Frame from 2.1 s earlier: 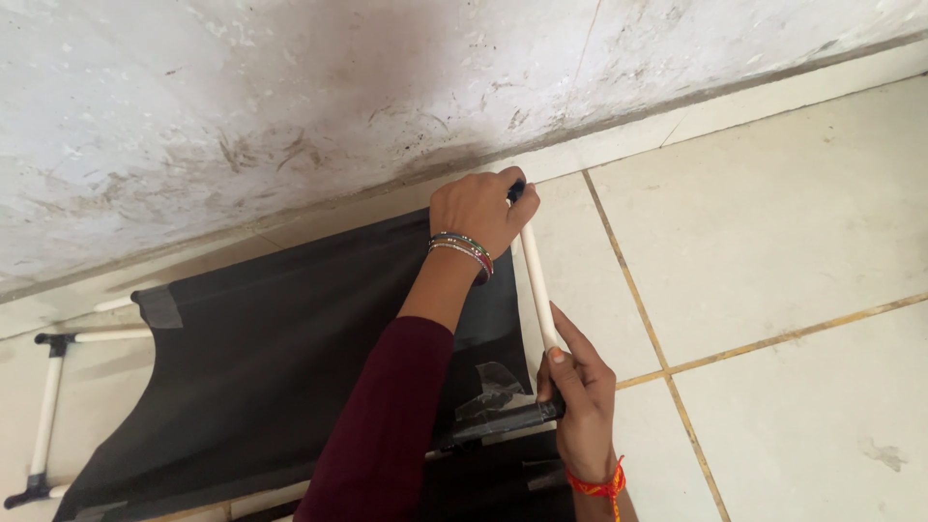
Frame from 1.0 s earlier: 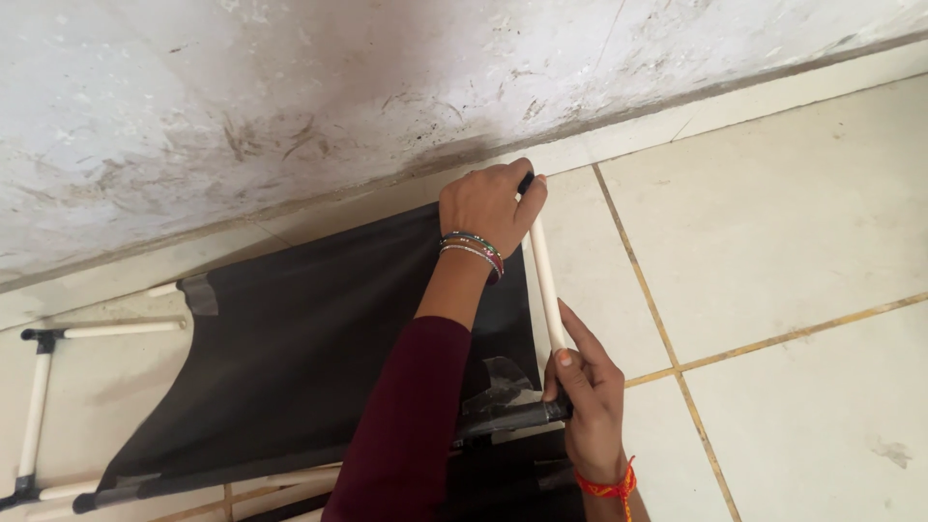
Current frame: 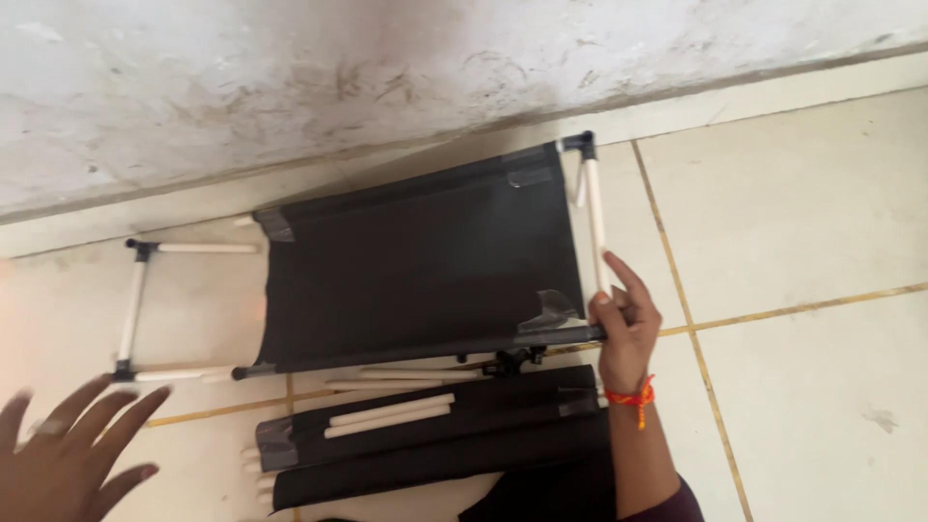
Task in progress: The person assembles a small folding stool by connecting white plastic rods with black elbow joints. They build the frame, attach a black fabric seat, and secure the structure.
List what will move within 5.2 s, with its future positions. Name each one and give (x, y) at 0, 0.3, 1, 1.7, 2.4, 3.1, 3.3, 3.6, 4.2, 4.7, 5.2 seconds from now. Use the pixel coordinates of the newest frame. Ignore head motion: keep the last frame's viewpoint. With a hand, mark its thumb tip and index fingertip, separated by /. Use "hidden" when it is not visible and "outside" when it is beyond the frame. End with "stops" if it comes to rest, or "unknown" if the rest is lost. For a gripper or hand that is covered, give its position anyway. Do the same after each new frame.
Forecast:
black fabric panel on rods: (420, 264) (411, 268) (420, 265) (409, 263) (402, 269) (386, 273) (394, 282) (393, 286) (289, 286) (329, 283) (426, 284)
white end frame with black corner joints: (133, 312) (133, 312) (133, 312) (133, 312) (97, 332) (135, 332) (129, 336) (83, 341) (100, 325) (121, 321) (70, 342)
white plastic leg rod: (207, 248) (207, 248) (207, 248) (207, 248) (182, 264) (218, 263) (215, 268) (194, 265) (166, 252) (204, 257) (204, 257)
left hand: (148, 470)/(152, 393) (201, 452)/(156, 411) (233, 385)/(215, 348) (246, 382)/(256, 367) (237, 391)/(232, 365) (128, 344)/(104, 338) (128, 351)/(113, 345) (91, 345)/(81, 319) (86, 336)/(91, 289) (100, 329)/(109, 288) (51, 357)/(59, 313)
right hand: (597, 296)/(608, 255) (592, 297)/(597, 266) (604, 335)/(623, 263) (472, 373)/(488, 350) (266, 397)/(254, 373) (259, 252)/(245, 227) (263, 257)/(252, 226) (252, 255)/(257, 243) (154, 222)/(170, 215) (190, 219)/(209, 214) (266, 258)/(287, 254)

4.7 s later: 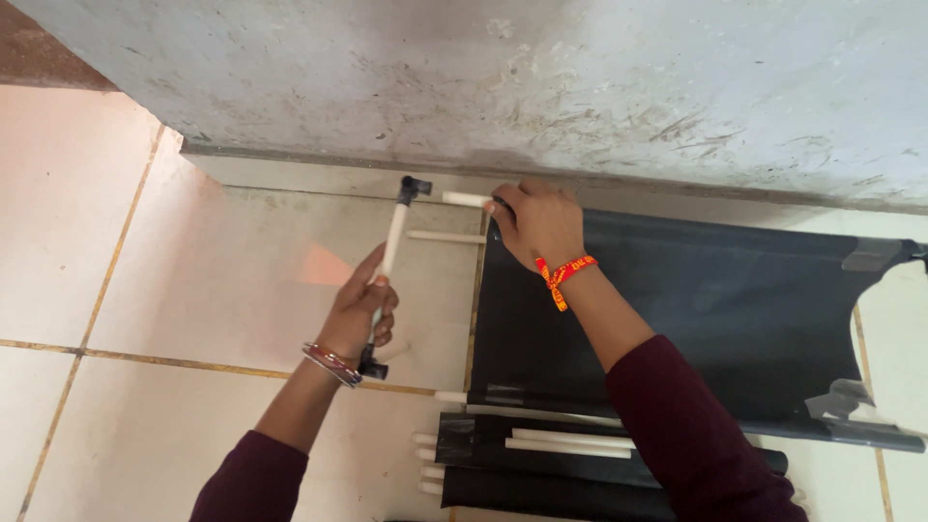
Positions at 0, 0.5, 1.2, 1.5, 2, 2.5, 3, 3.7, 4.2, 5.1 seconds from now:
white end frame with black corner joints: (387, 276) (342, 278) (318, 321) (348, 337) (371, 378) (370, 395) (360, 399) (314, 369) (319, 322) (390, 308)
white plastic leg rod: (450, 236) (450, 236) (430, 252) (458, 295) (489, 332) (479, 372) (478, 346) (429, 294) hidden hidden
left hand: (386, 281)/(390, 243) (337, 292)/(347, 253) (317, 314)/(335, 291) (348, 329)/(366, 299) (381, 368)/(398, 312) (409, 355)/(401, 323) (419, 357)/(401, 356) (348, 306)/(332, 279) (342, 319)/(295, 279) (388, 293)/(414, 294)
right hand: (491, 205)/(501, 204) (481, 248)/(497, 249) (446, 264)/(443, 249) (475, 307)/(470, 290) (512, 342)/(500, 318) (489, 385)/(474, 376) (494, 348)/(484, 329) (488, 315)/(480, 292) (466, 391)/(460, 373) (445, 398)/(458, 378)

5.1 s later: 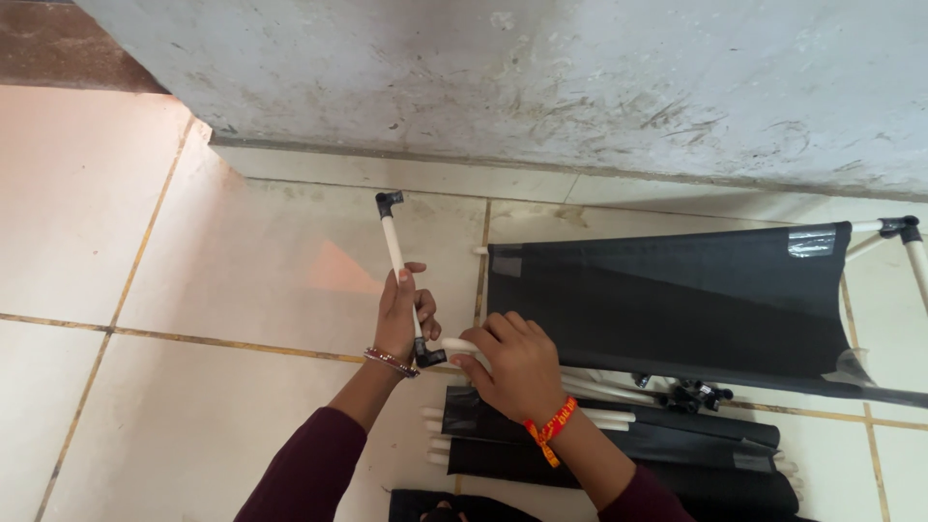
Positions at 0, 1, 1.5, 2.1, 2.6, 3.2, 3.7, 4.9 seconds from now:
black fabric panel on rods: (667, 304) (659, 305) (658, 310) (657, 312) (657, 299) (646, 275) (636, 266) (634, 278)
white end frame with black corner joints: (403, 278) (428, 281) (429, 284) (419, 268) (426, 261) (428, 266) (451, 288) (435, 275)
left hand: (402, 265)/(425, 270) (418, 270)/(449, 277) (424, 272)/(450, 282) (431, 247)/(418, 182) (429, 237)/(437, 168) (437, 238)/(443, 169) (467, 251)/(468, 190) (445, 249)/(452, 177)
right hand: (455, 359)/(467, 341) (449, 379)/(457, 364) (446, 379)/(455, 365) (475, 281)/(481, 247) (465, 234)/(474, 227) (473, 186)/(469, 174) (466, 182)/(466, 169) (473, 189)/(474, 177)

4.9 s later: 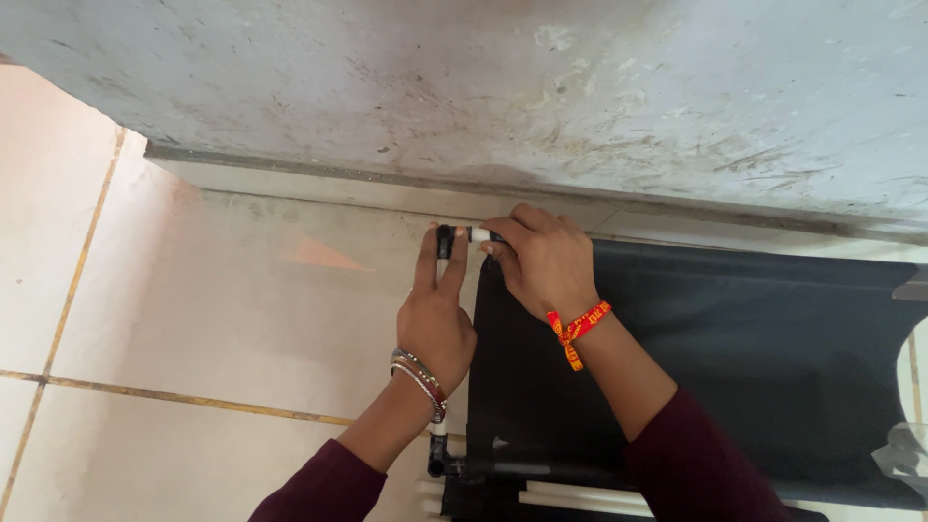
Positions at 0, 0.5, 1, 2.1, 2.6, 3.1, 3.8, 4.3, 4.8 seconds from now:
black fabric panel on rods: (689, 370) (694, 370) (698, 366) (727, 373) (742, 384) (707, 347) (710, 357) (730, 370) (709, 356)
white end frame with black corner joints: (439, 348) (441, 357) (444, 342) (438, 342) (440, 341) (426, 334) (407, 311) (407, 321) (392, 311)
white plastic leg rod: hidden hidden hidden hidden (463, 280) (451, 279) (441, 256) (452, 265) (437, 256)
left hand: (451, 314)/(461, 228) (454, 329)/(468, 235) (454, 304)/(455, 223) (445, 302)/(433, 213) (468, 333)/(400, 258) (445, 392)/(431, 346) (418, 372)/(395, 324) (466, 436)/(464, 371) (378, 401)/(386, 356)
right hand: (487, 244)/(488, 229) (488, 252)/(487, 234) (487, 253)/(486, 220) (596, 250)/(597, 247) (707, 328)/(735, 287) (907, 410)/outside outside outside outside

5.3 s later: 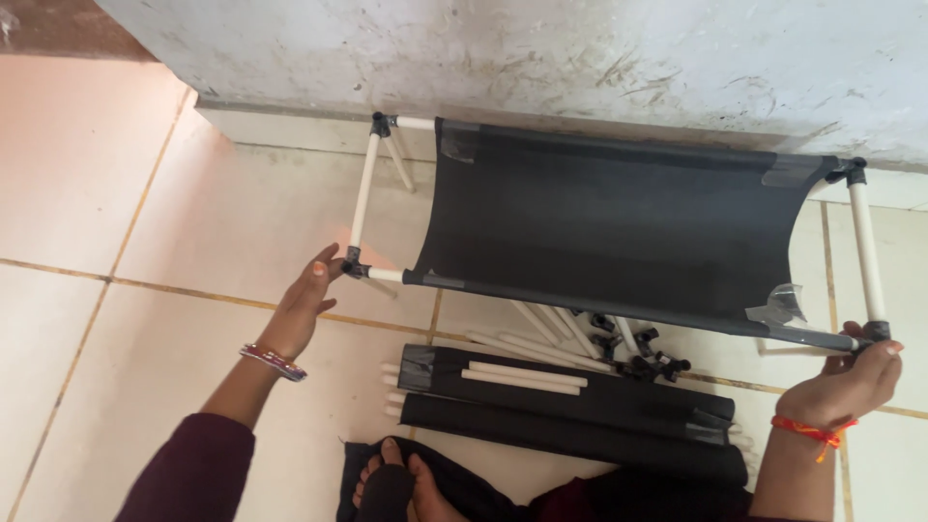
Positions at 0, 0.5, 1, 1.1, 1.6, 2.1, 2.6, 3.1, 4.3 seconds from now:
black fabric panel on rods: (612, 229) (602, 221) (595, 227) (595, 226) (583, 234) (577, 240) (578, 229) (582, 244) (544, 255)
short white plastic rod: (867, 252) (867, 240) (858, 247) (858, 245) (860, 250) (892, 247) (872, 225) (914, 281) outside
left hand: (318, 264)/(332, 246) (348, 253)/(359, 239) (339, 252)/(352, 242) (336, 250)/(350, 240) (537, 283)/(540, 231) (888, 267)/(867, 279) (865, 230)/(870, 241) (891, 297)/(875, 301) (869, 194)/(829, 201)
right hand: (898, 352)/(869, 325) (906, 358)/(876, 323) (896, 341)/(868, 326) (889, 341)/(865, 323) (876, 335)/(854, 319) (876, 346)/(846, 334) (914, 354)/(849, 348) outside/(875, 324) (904, 354)/(874, 327)

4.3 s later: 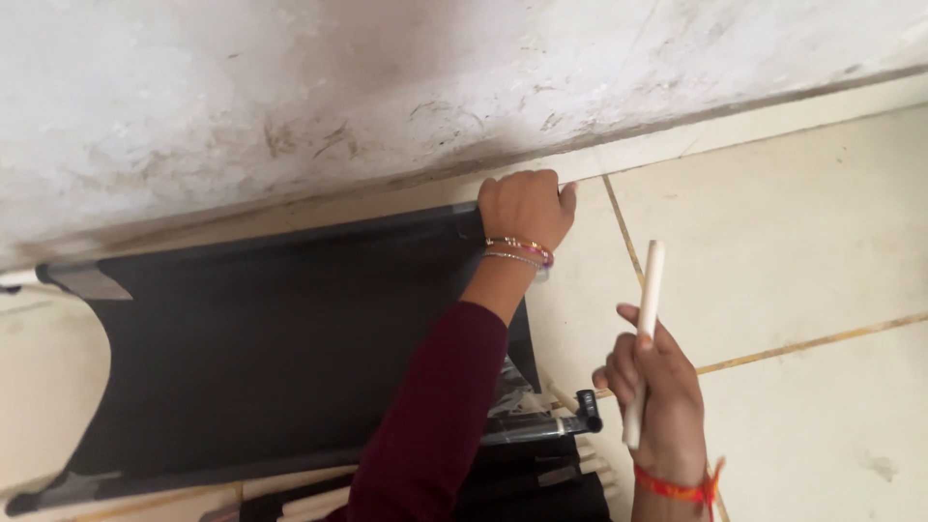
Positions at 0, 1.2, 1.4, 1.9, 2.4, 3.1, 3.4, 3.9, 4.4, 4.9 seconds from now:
black fabric panel on rods: (312, 355) (319, 335) (319, 335) (319, 335) (319, 335) (319, 335) (319, 335) (310, 344) (318, 333) (323, 329)
longer white plastic rod: hidden hidden hidden hidden hidden (485, 435) (527, 370) (568, 323) (567, 275) (573, 271)
left hand: (571, 184)/(547, 200) (425, 505)/(432, 504) (387, 495)/(393, 483) (298, 457)/(301, 451) (319, 458)/(330, 437) (455, 494)/(471, 442) (528, 321)/(539, 303) (560, 278)/(554, 255) (555, 236)/(535, 214) (566, 236)/(551, 206)
right hand: (644, 346)/(620, 321) (634, 320)/(608, 309) (638, 320)/(612, 311) (626, 318)/(606, 312) (613, 316)/(592, 308) (606, 328)/(575, 319) (630, 332)/(581, 323) (636, 355)/(587, 351) (638, 374)/(606, 377) (642, 373)/(612, 371)

